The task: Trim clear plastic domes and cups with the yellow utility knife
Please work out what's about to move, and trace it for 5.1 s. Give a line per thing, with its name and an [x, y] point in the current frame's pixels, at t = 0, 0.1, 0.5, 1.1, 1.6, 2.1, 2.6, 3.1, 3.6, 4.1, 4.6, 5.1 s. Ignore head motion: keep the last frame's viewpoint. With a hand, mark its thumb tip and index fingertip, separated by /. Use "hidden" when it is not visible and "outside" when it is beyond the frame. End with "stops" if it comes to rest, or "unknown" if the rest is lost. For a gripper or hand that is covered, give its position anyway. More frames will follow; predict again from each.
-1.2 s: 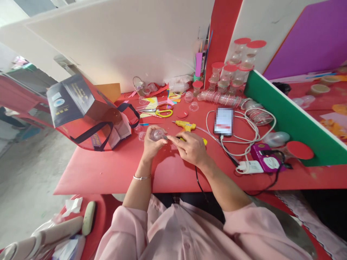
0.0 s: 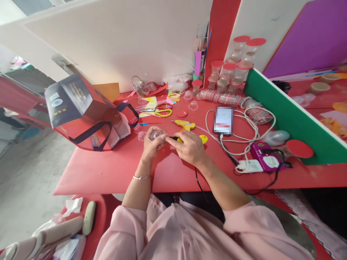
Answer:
yellow utility knife: [185, 139] [185, 140] [185, 137] [190, 134] [190, 134] [190, 132] [189, 135] [189, 136] [189, 136] [186, 139] [185, 135] [185, 137]
clear plastic dome: hidden hidden hidden hidden hidden hidden hidden [157, 128] [158, 132] stops
left hand: [165, 135]/[160, 132] [163, 134]/[159, 132] [149, 127]/[155, 132] [157, 129]/[157, 128] [164, 130]/[153, 128] [161, 128]/[155, 123] [162, 135]/[157, 129] [162, 131]/[155, 125] unknown
right hand: [175, 142]/[164, 138] [175, 142]/[164, 139] [178, 140]/[168, 134] [182, 136]/[173, 128] [183, 135]/[174, 128] [185, 134]/[177, 126] [182, 136]/[174, 127] [180, 137]/[173, 128] [179, 137]/[171, 129] [176, 140]/[168, 132] [175, 137]/[167, 130] [175, 139]/[167, 133]

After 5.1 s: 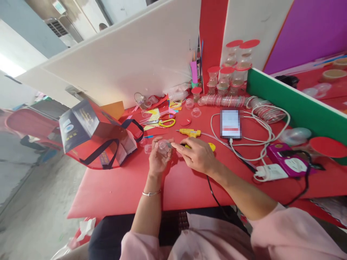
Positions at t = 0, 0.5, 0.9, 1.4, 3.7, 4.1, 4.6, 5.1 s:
left hand: [158, 142]/[161, 139] [155, 141]/[162, 139] [170, 153]/[163, 141] [174, 153]/[163, 143] unknown

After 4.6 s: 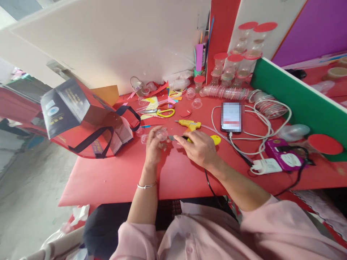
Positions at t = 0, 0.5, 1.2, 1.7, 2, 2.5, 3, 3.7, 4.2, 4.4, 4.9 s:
left hand: [160, 133]/[162, 128] [172, 140]/[164, 132] [176, 144]/[165, 129] [176, 143]/[164, 129] [176, 141]/[165, 131] [175, 143]/[163, 130] [176, 144]/[166, 131] [175, 142]/[167, 130] [175, 142]/[166, 129] [175, 142]/[166, 130] [175, 141]/[167, 133]

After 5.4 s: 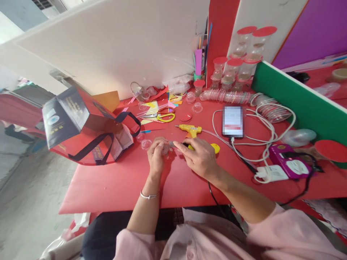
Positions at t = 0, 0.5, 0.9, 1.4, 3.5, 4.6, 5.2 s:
left hand: [163, 143]/[168, 145] [164, 144]/[166, 139] [174, 148]/[166, 140] [176, 150]/[167, 140] [173, 152]/[164, 144] [160, 142]/[161, 144] [165, 145]/[163, 144]

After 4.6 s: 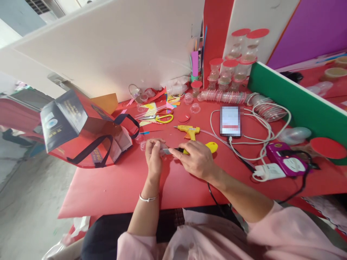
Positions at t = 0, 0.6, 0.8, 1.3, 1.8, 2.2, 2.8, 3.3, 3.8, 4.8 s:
yellow utility knife: [190, 149] [193, 147] [192, 148] [194, 147] [196, 147] [197, 152] [197, 151] [197, 153] [196, 153] [197, 156]
clear plastic dome: [161, 149] [162, 148] [163, 149] [166, 143] [170, 144] [172, 146] [173, 146] [172, 147] [172, 147] [173, 151]
left hand: [159, 142]/[160, 145] [163, 146]/[161, 145] [159, 143]/[163, 147] [166, 144]/[162, 135] [171, 149]/[167, 135] [175, 152]/[171, 136] [175, 153]/[172, 137] [174, 153]/[172, 137] [173, 152]/[174, 138] [172, 150]/[173, 145]
right hand: [179, 153]/[169, 150] [182, 150]/[173, 145] [180, 151]/[173, 146] [182, 149]/[174, 140] [183, 144]/[183, 144] [176, 151]/[183, 147] [176, 151]/[184, 149] [176, 152]/[185, 151] [175, 153]/[185, 152] [182, 146]/[184, 155]

